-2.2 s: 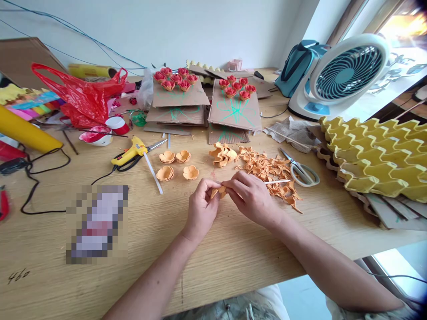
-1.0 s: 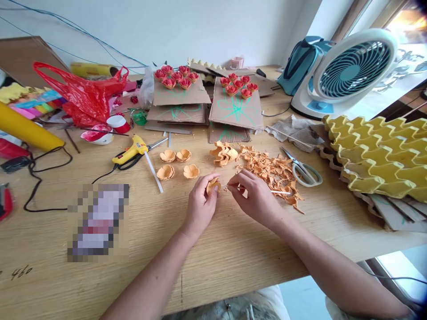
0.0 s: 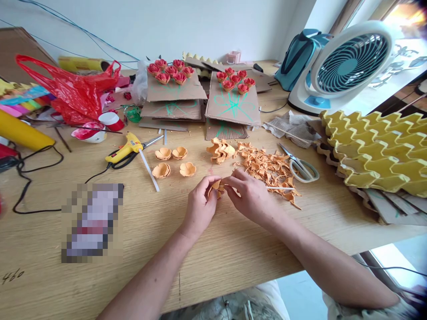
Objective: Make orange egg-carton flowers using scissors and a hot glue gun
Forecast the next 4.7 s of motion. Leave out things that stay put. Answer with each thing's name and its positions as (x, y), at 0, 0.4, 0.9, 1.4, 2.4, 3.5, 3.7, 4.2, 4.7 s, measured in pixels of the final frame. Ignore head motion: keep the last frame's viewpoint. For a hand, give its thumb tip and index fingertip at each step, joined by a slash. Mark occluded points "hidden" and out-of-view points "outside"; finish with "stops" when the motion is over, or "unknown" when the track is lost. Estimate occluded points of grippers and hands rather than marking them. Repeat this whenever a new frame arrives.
left hand: (215, 189)/(221, 180) (218, 188)/(221, 184) (219, 188)/(221, 184) (219, 186)/(220, 187) (218, 187)/(218, 186) (219, 188)/(219, 190) (217, 187)/(218, 188) (216, 189)/(218, 189) (218, 187)/(219, 178)

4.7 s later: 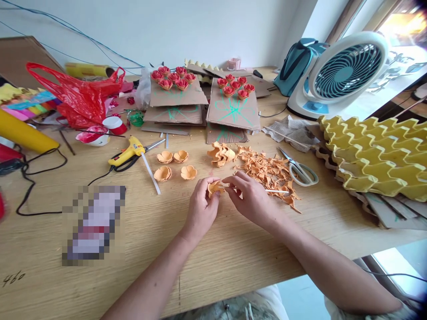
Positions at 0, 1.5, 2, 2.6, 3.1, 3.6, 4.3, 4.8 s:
left hand: (218, 190)/(220, 181) (219, 190)/(219, 191) stops

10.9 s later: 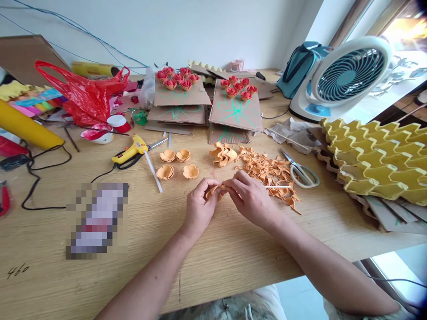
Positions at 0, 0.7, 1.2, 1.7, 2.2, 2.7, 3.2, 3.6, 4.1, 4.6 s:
left hand: (220, 188)/(221, 189) (222, 189)/(222, 189) (221, 188)/(220, 189) (222, 189)/(221, 190) (218, 189)/(219, 190) (216, 186)/(214, 187) (214, 183)/(213, 184) (215, 184)/(214, 185) stops
right hand: (227, 187)/(224, 190) (227, 188)/(224, 191) (226, 189)/(223, 189) (228, 189)/(224, 192) (226, 189)/(222, 189) (227, 189)/(224, 185) (229, 187)/(234, 194) (231, 187)/(229, 191) (228, 184)/(228, 180) (231, 183)/(228, 183)

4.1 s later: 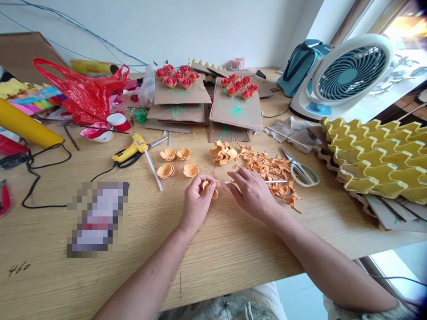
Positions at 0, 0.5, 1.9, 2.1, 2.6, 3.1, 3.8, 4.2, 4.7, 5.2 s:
orange egg-carton flower piece: (210, 188) (209, 188) (217, 184) (218, 185) (213, 185) stops
yellow hot glue gun: (133, 148) (133, 148) (133, 148) (133, 148) (133, 148) (133, 148) (112, 126) (137, 42) (303, 133) outside
left hand: (216, 182)/(215, 184) (216, 182)/(217, 181) (225, 191)/(220, 173) (226, 192)/(222, 176) (217, 190)/(217, 179) (119, 158)/(114, 151) (100, 143)/(99, 138) (111, 96)/(108, 86) (266, 181)/(271, 162) (301, 237)/(344, 228)
right hand: (228, 183)/(228, 179) (232, 182)/(229, 182) (229, 181)/(227, 184) (228, 181)/(227, 183) (231, 179)/(228, 175) (230, 182)/(227, 180) (230, 182)/(226, 183) (202, 184)/(195, 163) (292, 154)/(256, 126) (425, 197)/(412, 151)

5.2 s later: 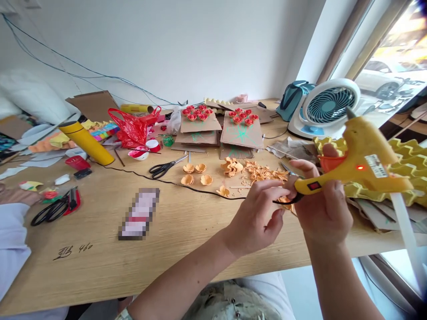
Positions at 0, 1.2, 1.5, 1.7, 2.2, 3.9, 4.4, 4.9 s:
orange egg-carton flower piece: (223, 191) (214, 192) (218, 196) (219, 195) (218, 194) (220, 201) stops
yellow hot glue gun: (360, 162) (234, 179) (237, 184) (237, 185) (235, 189) (237, 190) (234, 193) (230, 195)
left hand: (280, 211)/(295, 196) (213, 197)/(217, 188) (216, 201)/(220, 194) (216, 201)/(219, 193) (216, 192)/(215, 190) (221, 201)/(218, 199) (219, 206)/(220, 202) (216, 207)/(218, 205)
right hand: (329, 175)/(321, 154) (223, 189)/(224, 190) (223, 194)/(223, 191) (222, 196)/(223, 194) (222, 197)/(222, 196) (226, 197)/(226, 196) (225, 202)/(225, 200) (221, 206)/(222, 201)

